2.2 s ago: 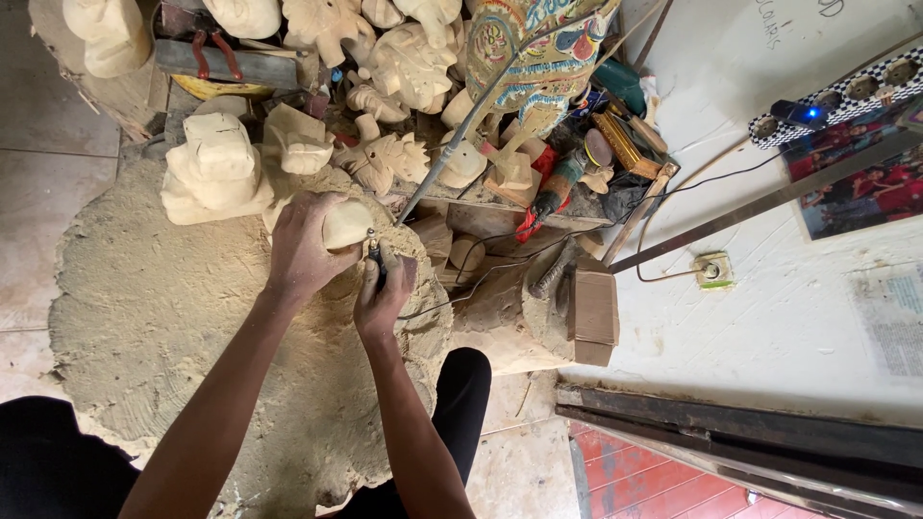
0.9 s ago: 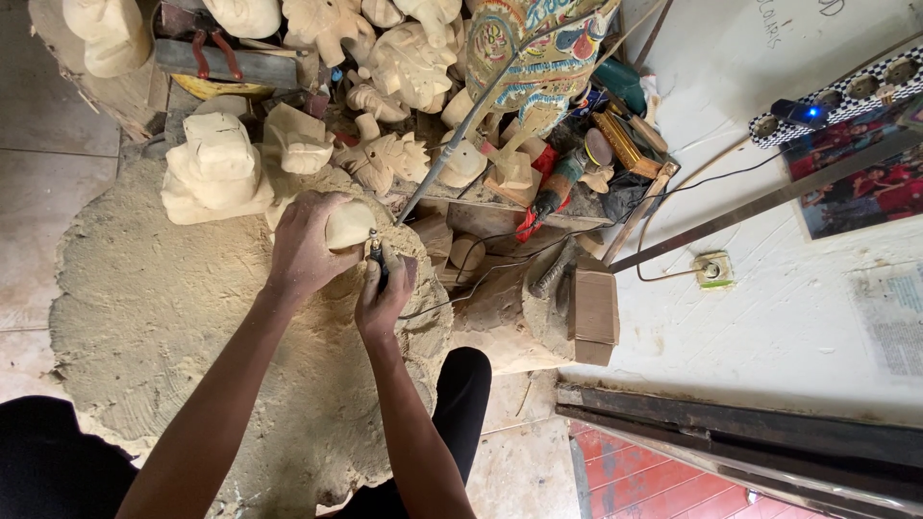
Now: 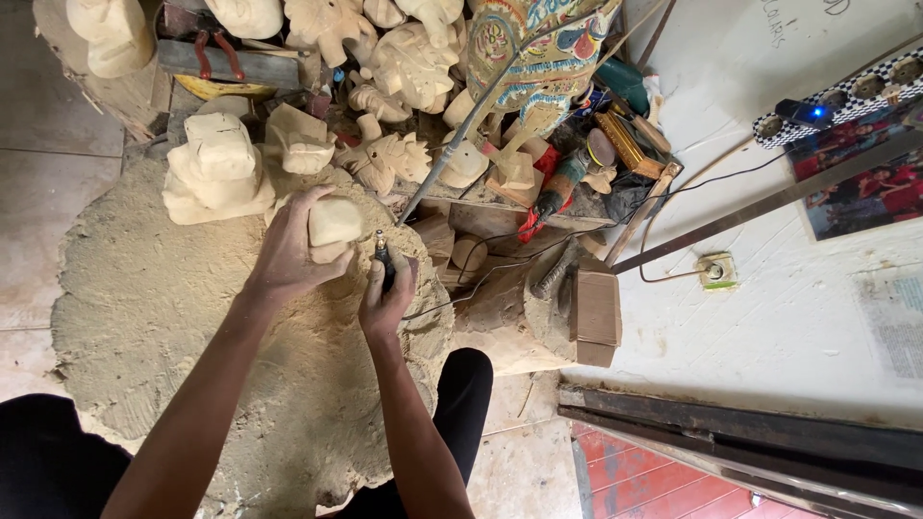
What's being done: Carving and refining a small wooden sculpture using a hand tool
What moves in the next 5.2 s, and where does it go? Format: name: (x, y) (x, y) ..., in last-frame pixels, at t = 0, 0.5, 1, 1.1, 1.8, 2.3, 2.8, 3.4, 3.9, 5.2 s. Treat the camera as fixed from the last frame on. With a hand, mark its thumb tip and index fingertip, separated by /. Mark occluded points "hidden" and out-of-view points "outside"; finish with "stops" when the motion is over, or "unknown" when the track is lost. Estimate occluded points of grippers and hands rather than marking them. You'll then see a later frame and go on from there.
black corded rotary carving tool: (384, 262) (377, 265) (366, 268) (369, 265) stops
left hand: (352, 253)/(330, 186) (347, 248)/(322, 186) (350, 248)/(323, 197) (349, 248)/(325, 199) (353, 247)/(323, 201) (352, 248)/(324, 201) (352, 248)/(323, 203) (349, 249)/(322, 203) (349, 267)/(316, 195) (355, 258)/(327, 196)
right hand: (379, 261)/(388, 243) (364, 265)/(378, 248) (362, 271)/(366, 249) (364, 271)/(368, 250) (364, 264)/(370, 241) (363, 265)/(370, 242) (363, 267)/(370, 242) (363, 268)/(370, 242) (361, 268)/(368, 246) (367, 267)/(367, 257)

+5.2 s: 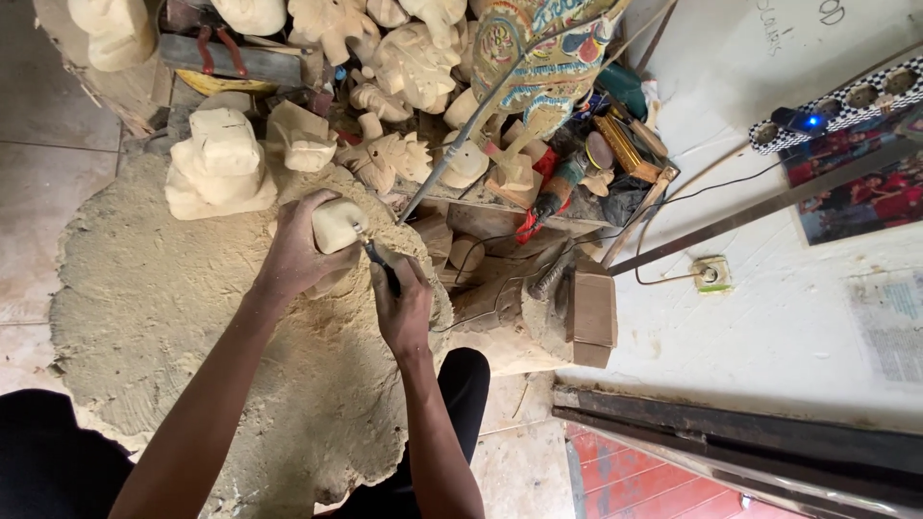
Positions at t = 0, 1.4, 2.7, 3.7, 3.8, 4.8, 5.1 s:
black corded rotary carving tool: (381, 261) (387, 265) (395, 230) (391, 240) (387, 241) (385, 239) (391, 256)
right hand: (376, 265)/(376, 256) (379, 267)/(376, 253) (382, 235)/(372, 220) (376, 246)/(366, 234) (376, 247)/(363, 236) (368, 251)/(365, 237) (379, 258)/(374, 239)

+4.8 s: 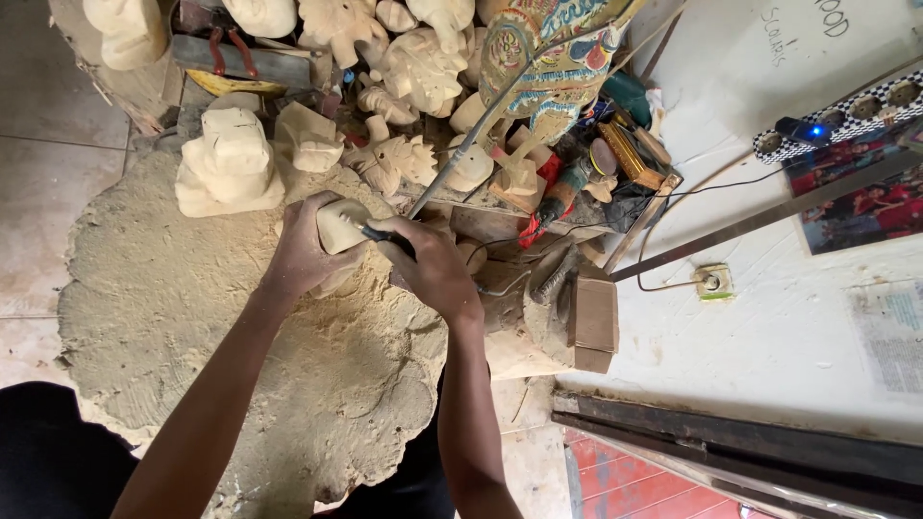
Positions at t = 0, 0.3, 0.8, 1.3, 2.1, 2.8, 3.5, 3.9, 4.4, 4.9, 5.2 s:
black corded rotary carving tool: (388, 236) (394, 253) (390, 252) (381, 230) (401, 228) (394, 254) (388, 277) (402, 281) (398, 269) stops
right hand: (372, 248)/(368, 234) (382, 255)/(377, 236) (381, 257)/(375, 236) (371, 235)/(360, 229) (390, 230)/(381, 214) (385, 260)/(385, 244) (380, 278)/(381, 261) (392, 280)/(394, 269) (390, 273)/(394, 261) (382, 267)/(388, 251) (383, 272)/(390, 253)

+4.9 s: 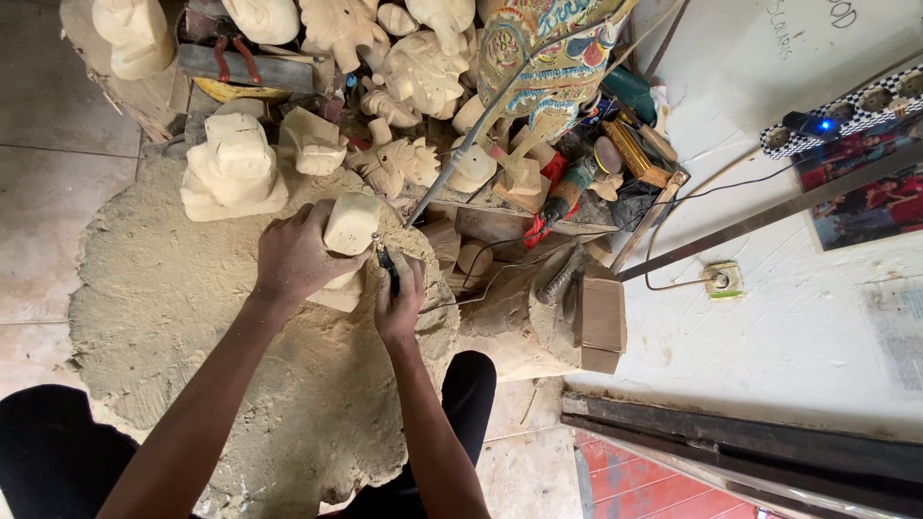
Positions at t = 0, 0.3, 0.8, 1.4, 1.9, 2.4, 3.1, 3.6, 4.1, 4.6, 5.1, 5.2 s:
left hand: (361, 256)/(334, 213) (359, 268)/(338, 219) (353, 268)/(336, 220) (354, 271)/(335, 210) (362, 266)/(351, 204) stops

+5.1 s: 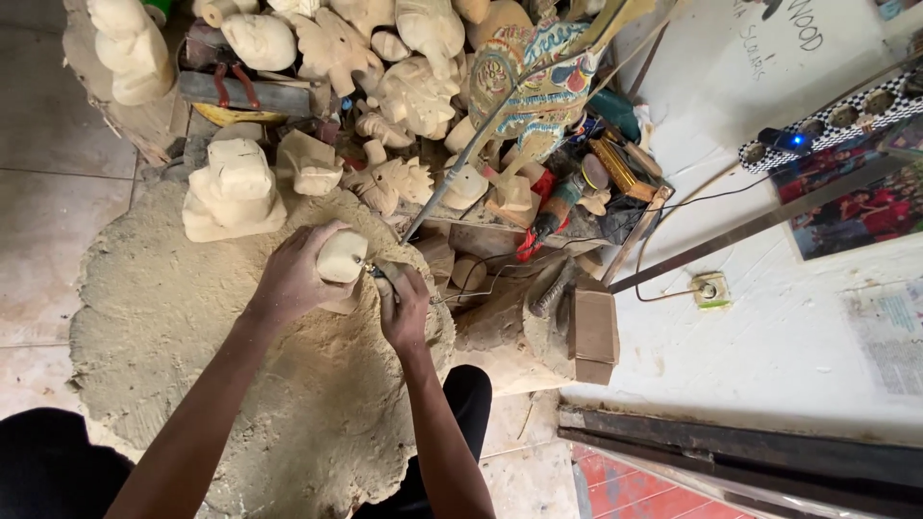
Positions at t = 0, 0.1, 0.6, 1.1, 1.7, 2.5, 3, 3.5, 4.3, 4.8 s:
right hand: (379, 277)/(375, 262) (383, 273)/(378, 259) (382, 275)/(380, 262) (384, 262)/(381, 252) (385, 263)/(381, 250) (386, 268)/(381, 251) (381, 268)/(378, 258) (382, 285)/(378, 272) (382, 291)/(391, 280) (375, 286)/(380, 271)

